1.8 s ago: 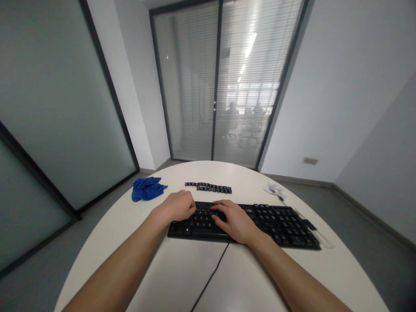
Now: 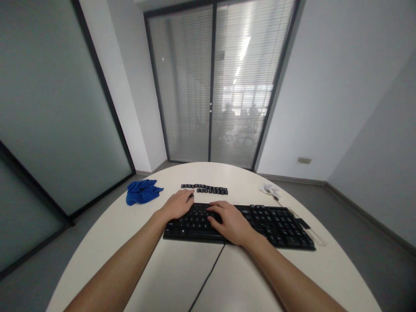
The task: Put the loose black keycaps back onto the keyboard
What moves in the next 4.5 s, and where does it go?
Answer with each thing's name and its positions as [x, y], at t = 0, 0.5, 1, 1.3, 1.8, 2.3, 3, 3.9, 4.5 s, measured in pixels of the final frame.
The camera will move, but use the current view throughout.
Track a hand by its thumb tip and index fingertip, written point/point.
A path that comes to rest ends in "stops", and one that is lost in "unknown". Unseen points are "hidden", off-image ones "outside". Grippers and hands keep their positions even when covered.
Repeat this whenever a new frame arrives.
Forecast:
black keycap: [192, 196] [190, 197] [195, 206] [196, 207] [195, 208] [196, 208] hidden hidden hidden
left hand: [192, 199]/[195, 192] [189, 198]/[191, 196] [194, 208]/[197, 208] [194, 210]/[199, 210] [194, 211]/[196, 210] [194, 209]/[197, 210] [196, 213]/[190, 220] [193, 204]/[198, 187] [195, 202]/[199, 186]

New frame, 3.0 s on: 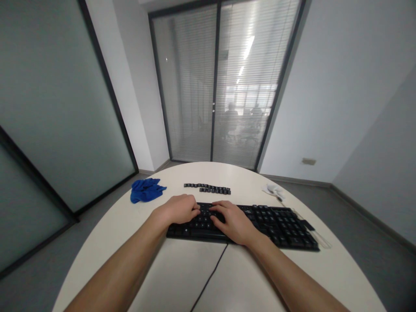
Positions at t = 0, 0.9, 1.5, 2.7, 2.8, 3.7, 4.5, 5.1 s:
black keycap: [202, 190] [202, 190] [200, 195] [199, 199] [199, 200] [203, 204] stops
left hand: [199, 212]/[193, 219] [196, 203]/[201, 186] [198, 202]/[201, 186] [201, 199]/[202, 203] [200, 199]/[200, 202] [201, 207]/[209, 206] [202, 209]/[206, 204] [203, 208]/[206, 209]

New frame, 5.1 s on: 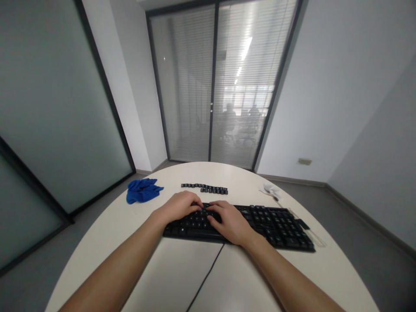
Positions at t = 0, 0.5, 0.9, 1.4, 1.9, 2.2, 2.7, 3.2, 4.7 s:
black keycap: [203, 190] [203, 190] [203, 190] [203, 190] [203, 190] [203, 190] [203, 190] [203, 190] [206, 208]
left hand: [200, 209]/[203, 210] [200, 205]/[201, 208] [201, 205]/[202, 209] [199, 207]/[200, 207] [200, 214]/[198, 217] [200, 213]/[198, 218] [199, 201]/[198, 204] [201, 192]/[205, 188] [203, 209]/[206, 206]

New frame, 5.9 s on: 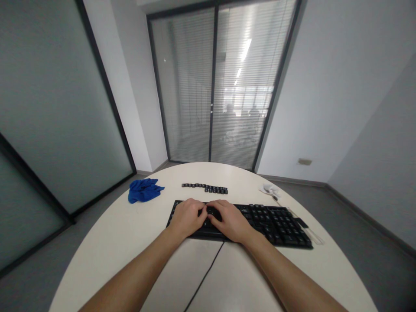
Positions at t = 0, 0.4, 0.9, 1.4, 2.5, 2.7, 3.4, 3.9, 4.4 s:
black keycap: [207, 190] [207, 190] [207, 190] [207, 190] [213, 206] stops
left hand: [205, 208]/[206, 213] [205, 208]/[205, 214] [202, 206]/[205, 210] [198, 205]/[197, 204] stops
right hand: [211, 216]/[206, 208] [211, 216]/[207, 210] [210, 215]/[206, 209] [212, 193]/[209, 192] [213, 207]/[209, 206] stops

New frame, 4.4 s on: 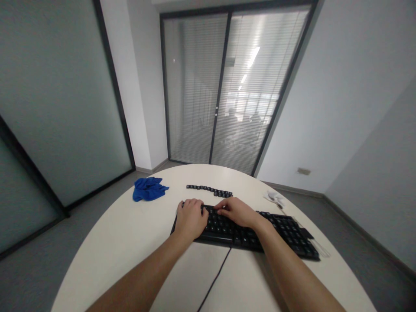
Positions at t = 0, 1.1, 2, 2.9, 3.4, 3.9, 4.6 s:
black keycap: [216, 194] [216, 194] [215, 194] [224, 209] stops
right hand: [219, 212]/[213, 210] [220, 212]/[213, 207] [216, 195]/[214, 193] [225, 212]/[221, 211] stops

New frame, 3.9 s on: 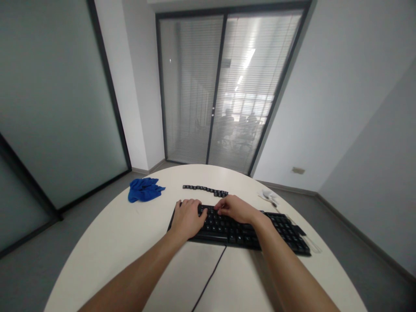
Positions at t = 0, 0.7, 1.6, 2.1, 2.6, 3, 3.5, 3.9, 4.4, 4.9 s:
right hand: [220, 212]/[214, 211] [219, 213]/[214, 212] [220, 212]/[214, 211] [220, 213]/[215, 211] [221, 212]/[216, 211] [220, 213]/[216, 211] [220, 212]/[215, 211] [217, 211]/[215, 208] [219, 213]/[217, 207] [221, 200]/[218, 197]

